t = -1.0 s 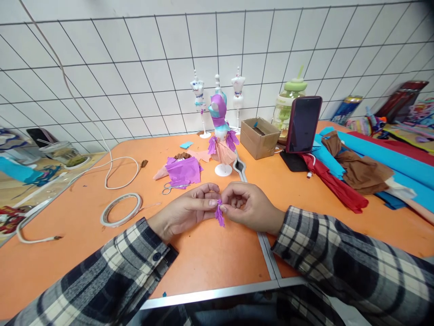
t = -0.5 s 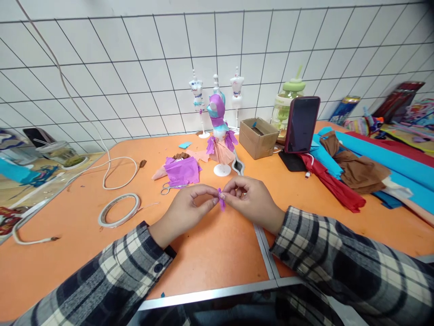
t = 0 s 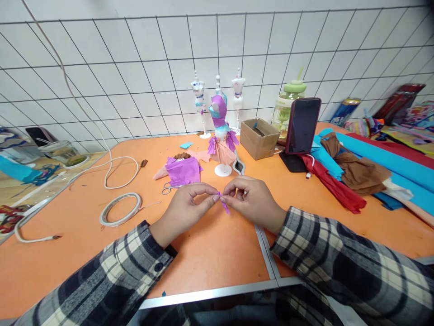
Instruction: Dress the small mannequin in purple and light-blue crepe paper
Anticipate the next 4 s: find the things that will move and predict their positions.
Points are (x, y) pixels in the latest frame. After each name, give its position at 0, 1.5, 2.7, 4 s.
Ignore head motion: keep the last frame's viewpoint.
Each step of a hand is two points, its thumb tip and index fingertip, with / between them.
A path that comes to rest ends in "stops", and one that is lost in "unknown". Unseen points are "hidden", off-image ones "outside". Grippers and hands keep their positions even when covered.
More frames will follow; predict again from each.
small pleated purple crepe paper piece: (223, 203) (219, 217) (221, 201) (223, 192)
left hand: (219, 196)/(221, 198) (219, 210)/(221, 209) (223, 204)/(220, 206) (200, 176)/(203, 175)
right hand: (222, 198)/(225, 198) (221, 205)/(221, 205) (217, 202)/(224, 201) (223, 186)/(225, 184)

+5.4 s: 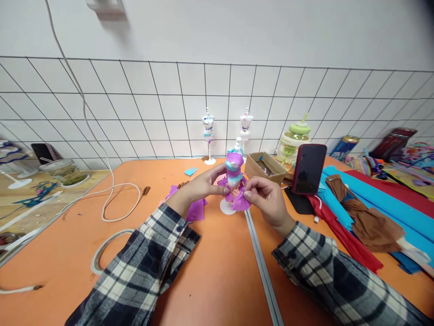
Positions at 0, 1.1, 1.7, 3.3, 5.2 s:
small pleated purple crepe paper piece: (240, 201) (234, 192) (233, 192) (227, 189) (225, 188)
roll of white double-sided tape: (112, 251) (112, 251) (112, 251) (112, 251) (167, 243)
left hand: (231, 193)/(241, 166) (232, 197)/(246, 163) (231, 193)/(244, 167) (234, 172)/(235, 161) (164, 268)/(162, 261)
right hand: (241, 192)/(244, 195) (238, 187)/(239, 188) (238, 188)/(240, 189) (236, 226)/(226, 218) (237, 241)/(230, 241)

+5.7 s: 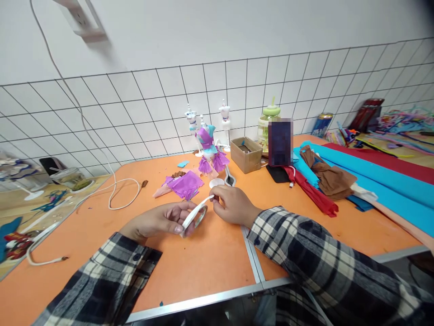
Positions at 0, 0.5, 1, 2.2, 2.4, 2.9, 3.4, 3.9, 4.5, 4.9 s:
roll of white double-sided tape: (194, 220) (198, 213) (199, 210) (198, 206) (197, 206) (191, 205) (156, 210) (129, 215) stops
short strip of double-sided tape: hidden hidden hidden hidden hidden (205, 210) (205, 199) (202, 196) (209, 185) (207, 192)
left hand: (184, 233)/(200, 215) (197, 229)/(206, 219) (199, 215)/(203, 220) (205, 211)/(203, 219) (205, 210)/(203, 217) (198, 207)/(194, 215) (144, 199)/(140, 208) (176, 193)/(173, 202) (203, 194)/(204, 190) (209, 197)/(210, 200)
right hand: (216, 202)/(212, 202) (220, 197)/(211, 188) (212, 204)/(207, 201) (211, 212)/(210, 214) (211, 210)/(208, 213) (209, 212)/(209, 218) (213, 203)/(204, 201) (216, 204)/(203, 197) (217, 202)/(207, 187) (215, 201)/(206, 194)

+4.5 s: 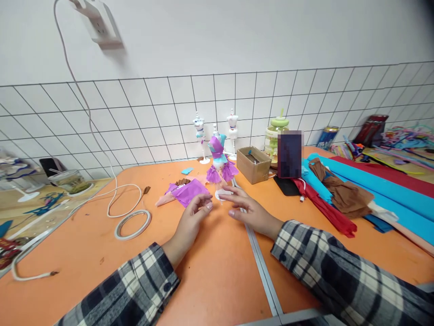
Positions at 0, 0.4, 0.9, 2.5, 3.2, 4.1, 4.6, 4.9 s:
short strip of double-sided tape: (219, 197) (217, 204) (228, 214) (222, 211) (222, 213) (223, 213) (223, 208) (222, 208)
left hand: (213, 205)/(213, 201) (219, 210)/(219, 213) (228, 221)/(229, 221) (222, 213)/(219, 219) (221, 214)/(218, 221) (221, 214)/(217, 221) (219, 210)/(216, 218) (219, 210)/(217, 218)
right hand: (228, 215)/(217, 198) (226, 215)/(216, 206) (303, 161)/(298, 155) (277, 176)/(273, 177) (223, 212)/(224, 213) (226, 211)/(224, 214) (225, 207)/(225, 209) (226, 205)/(226, 208)

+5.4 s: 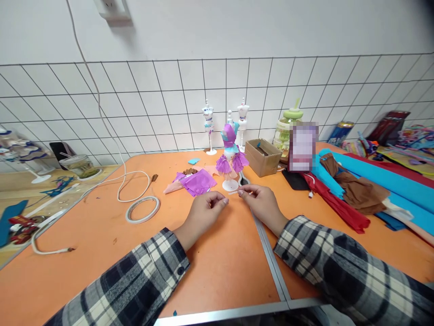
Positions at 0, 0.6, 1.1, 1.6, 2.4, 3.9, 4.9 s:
short strip of double-sided tape: (233, 193) (229, 199) (229, 201) (231, 203) (232, 205) (232, 199) (231, 202)
right hand: (239, 192)/(237, 193) (235, 200)/(226, 198) (233, 202)/(225, 201) (234, 203)/(228, 204) (235, 203)/(230, 205) (233, 198)/(234, 200) (234, 202)/(230, 203)

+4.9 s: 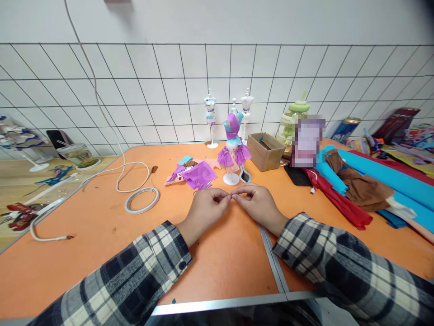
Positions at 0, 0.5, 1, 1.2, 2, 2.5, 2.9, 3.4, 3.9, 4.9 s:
left hand: (229, 197)/(232, 202) (228, 198)/(231, 202) (228, 201)/(228, 205) (230, 203)/(228, 207) (230, 205)/(229, 208) (223, 201)/(217, 206) (238, 204)/(239, 194) (234, 204)/(233, 205) (235, 199)/(227, 205) (233, 202)/(232, 203)
right hand: (234, 195)/(230, 197) (233, 196)/(232, 198) (234, 194)/(235, 195) (239, 190)/(239, 191) (235, 201)/(231, 200) (243, 196)/(240, 198) (237, 201)/(233, 203) (240, 198)/(237, 200) (241, 195)/(239, 196) (239, 198)/(236, 200)

